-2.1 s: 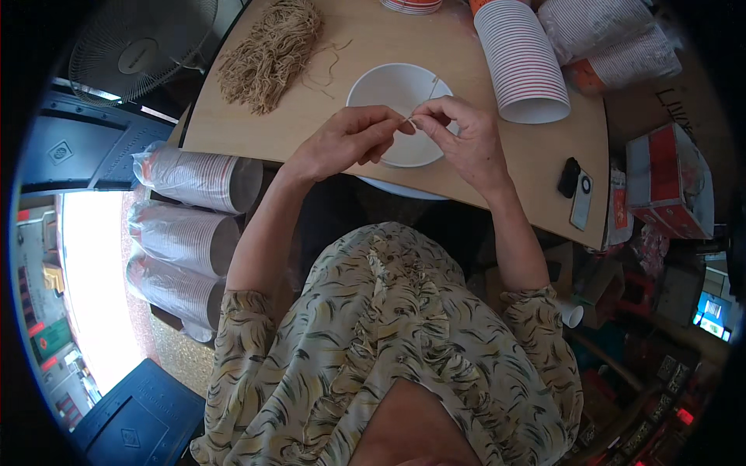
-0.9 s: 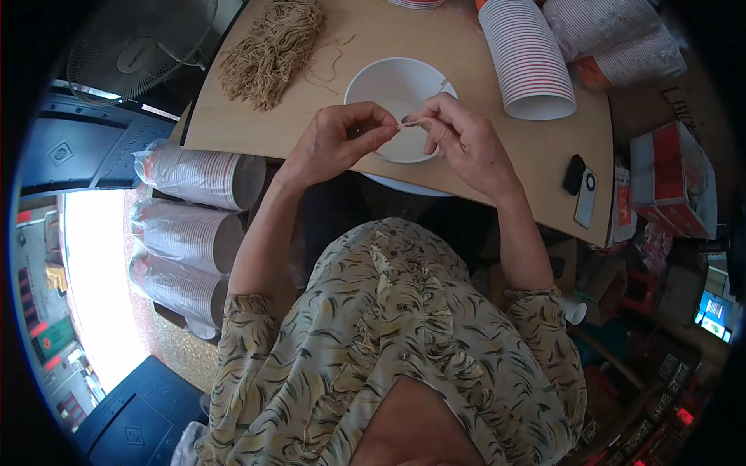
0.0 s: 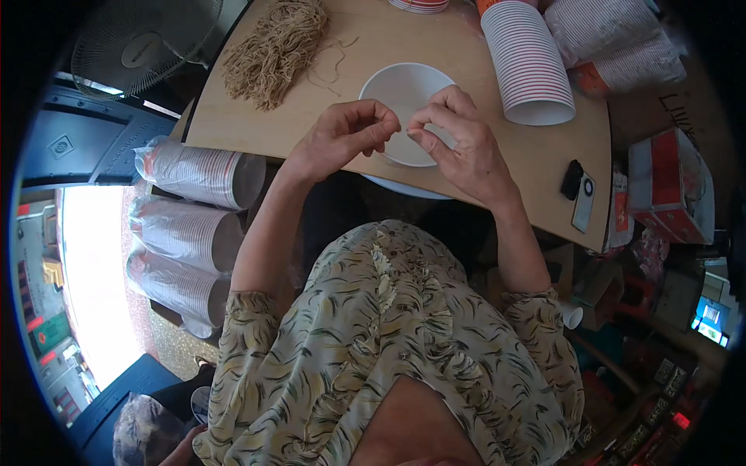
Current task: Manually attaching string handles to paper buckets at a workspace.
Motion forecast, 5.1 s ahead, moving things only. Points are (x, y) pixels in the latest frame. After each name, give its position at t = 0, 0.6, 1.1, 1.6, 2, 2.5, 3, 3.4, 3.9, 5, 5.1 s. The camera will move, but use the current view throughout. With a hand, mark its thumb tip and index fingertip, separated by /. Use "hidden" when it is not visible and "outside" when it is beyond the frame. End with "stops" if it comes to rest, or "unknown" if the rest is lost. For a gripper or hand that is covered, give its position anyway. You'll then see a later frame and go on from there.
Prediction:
tan twine string: (404, 129) (411, 126) (411, 122) (408, 121) (409, 118) (415, 112) (411, 116) (409, 120) (412, 119) stops
left hand: (392, 127)/(394, 132) (400, 129)/(401, 129) (403, 130)/(402, 123) (401, 132)/(401, 123) (399, 124)/(394, 118) (393, 114)/(399, 112) (397, 120)/(402, 118) (400, 119)/(404, 120) stops
right hand: (419, 135)/(424, 124) (420, 125)/(421, 127) (416, 115)/(415, 122) (412, 117)/(412, 127) (421, 106)/(414, 112) (428, 118)/(429, 104) (414, 126)/(418, 120) (412, 126)/(413, 124) (417, 124)/(412, 125) (431, 117)/(420, 116) (434, 109)/(426, 104)

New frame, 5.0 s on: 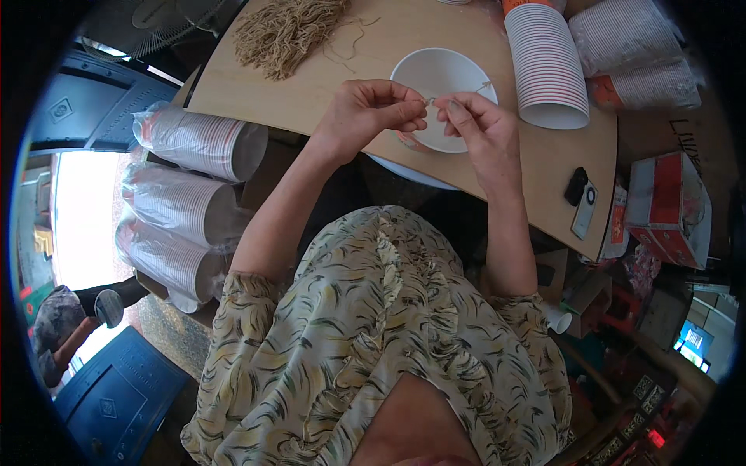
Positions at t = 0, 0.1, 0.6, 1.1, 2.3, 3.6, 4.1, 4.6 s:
orange paper bucket with white interior: (443, 97) (443, 97) (443, 97) (443, 97) (443, 97) (449, 104) (433, 129) (448, 135)
tan twine string: (432, 100) (436, 102) (429, 112) (429, 114) (436, 107) (491, 104) (467, 152) (429, 139)
left hand: (417, 105)/(421, 106) (415, 105)/(420, 107) (420, 111)/(421, 109) (420, 114)/(421, 110) (421, 109)/(424, 99) (401, 108)/(402, 89) (406, 81)/(412, 69) (415, 71)/(427, 65)
right hand: (451, 103)/(439, 101) (455, 95)/(446, 90) (434, 108)/(427, 101) (436, 110)/(428, 108) (448, 98)/(441, 103) (528, 109)/(515, 106) (532, 107)/(520, 94) unknown

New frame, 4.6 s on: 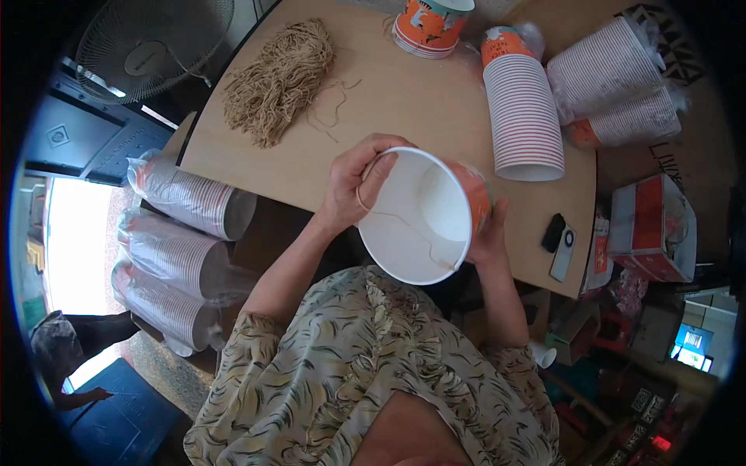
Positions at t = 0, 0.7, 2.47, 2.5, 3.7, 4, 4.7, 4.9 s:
orange paper bucket with white interior: (424, 214) outside (435, 20) stops
left hand: (393, 157)/(405, 148) (384, 10)/(388, 5) (423, 59)/(395, 22) (423, 59)/(395, 21) (423, 57)/(392, 15) (427, 53)/(389, 11) (472, 120)/(476, 110) (519, 150)/(524, 142)

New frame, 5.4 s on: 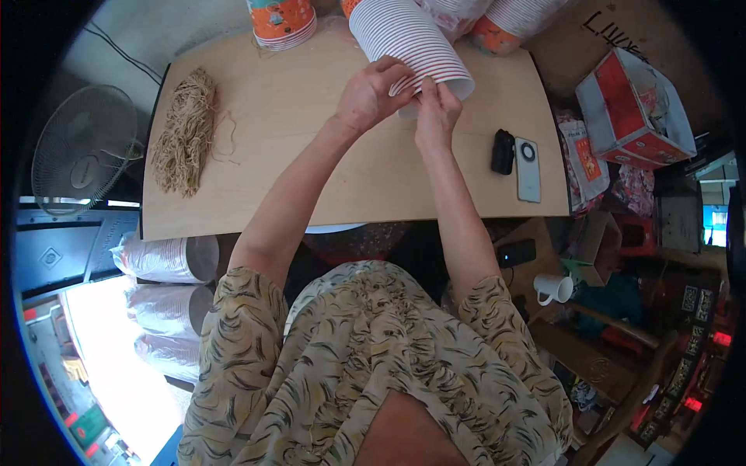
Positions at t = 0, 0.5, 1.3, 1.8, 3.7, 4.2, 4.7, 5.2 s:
orange paper bucket with white interior: (437, 91) (440, 151) (351, 208) (329, 207) (329, 184) (323, 149) (294, 152) (294, 152)
left hand: (409, 89)/(411, 73) (370, 94)/(371, 87) (305, 198)/(321, 179) (299, 189)/(313, 169) (289, 152)/(300, 139) (261, 173)/(260, 168) (241, 166)/(237, 165) (302, 266)/(301, 266)
right hand: (425, 79)/(416, 79) (423, 178)/(426, 172) (348, 262)/(394, 167) (343, 259)/(375, 178) (342, 230)/(382, 185) (339, 203)/(368, 166) (340, 225)/(336, 217) (315, 266)/(304, 256)

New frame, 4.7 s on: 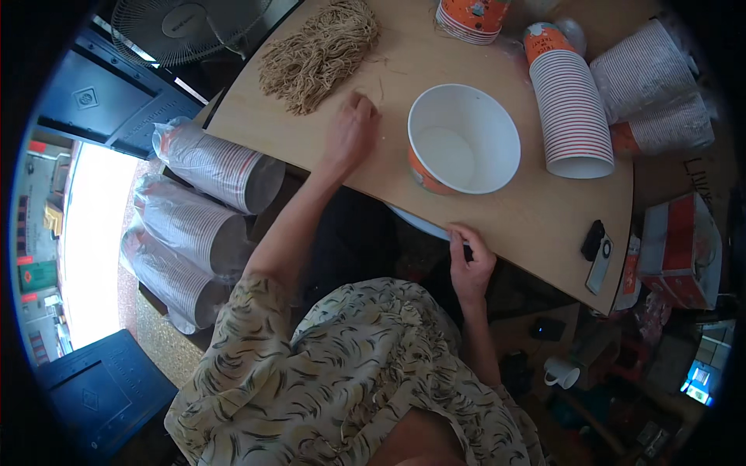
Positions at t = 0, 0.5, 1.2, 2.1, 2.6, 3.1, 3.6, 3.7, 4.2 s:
tan twine string: (380, 89) hidden hidden (461, 272) (463, 282) (473, 245) (472, 252) (472, 252) (479, 248)
left hand: (379, 116)/(374, 112) (412, 258)/(407, 256) (413, 292)/(421, 282) (445, 286)/(438, 285) (438, 294)/(434, 290) (465, 255)/(470, 239) (461, 242)/(464, 241) (460, 244)/(464, 242) (431, 184)/(447, 171)
right hand: (455, 235)/(456, 224) (422, 264)/(412, 247) (497, 230)/(479, 236) (481, 249)/(461, 246) (498, 239)/(481, 238) (467, 250)/(465, 247) (462, 260)/(466, 252) (466, 260)/(468, 255) (478, 257)/(478, 257)

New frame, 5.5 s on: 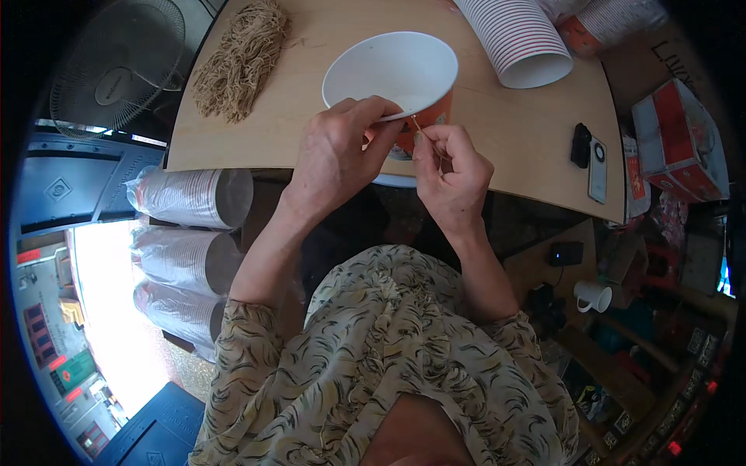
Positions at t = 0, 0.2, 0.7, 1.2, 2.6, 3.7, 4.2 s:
orange paper bucket with white interior: (393, 87) (400, 91) (397, 92) (385, 88) (350, 78) stops
tan twine string: (417, 126) (418, 124) (420, 141) (429, 128) (467, 118) (447, 114) (434, 113)
left hand: (397, 127)/(395, 117) (401, 142)/(405, 130) (406, 146)/(416, 136) (395, 137)/(393, 129) (457, 118)/(453, 132) (422, 118)/(432, 112) (421, 119)/(423, 104)
right hand: (416, 137)/(426, 141) (419, 142)/(425, 142) (429, 141)/(437, 129) (448, 122)/(445, 122) (483, 114)/(473, 115) (462, 107)/(458, 105) (439, 105)/(437, 110)

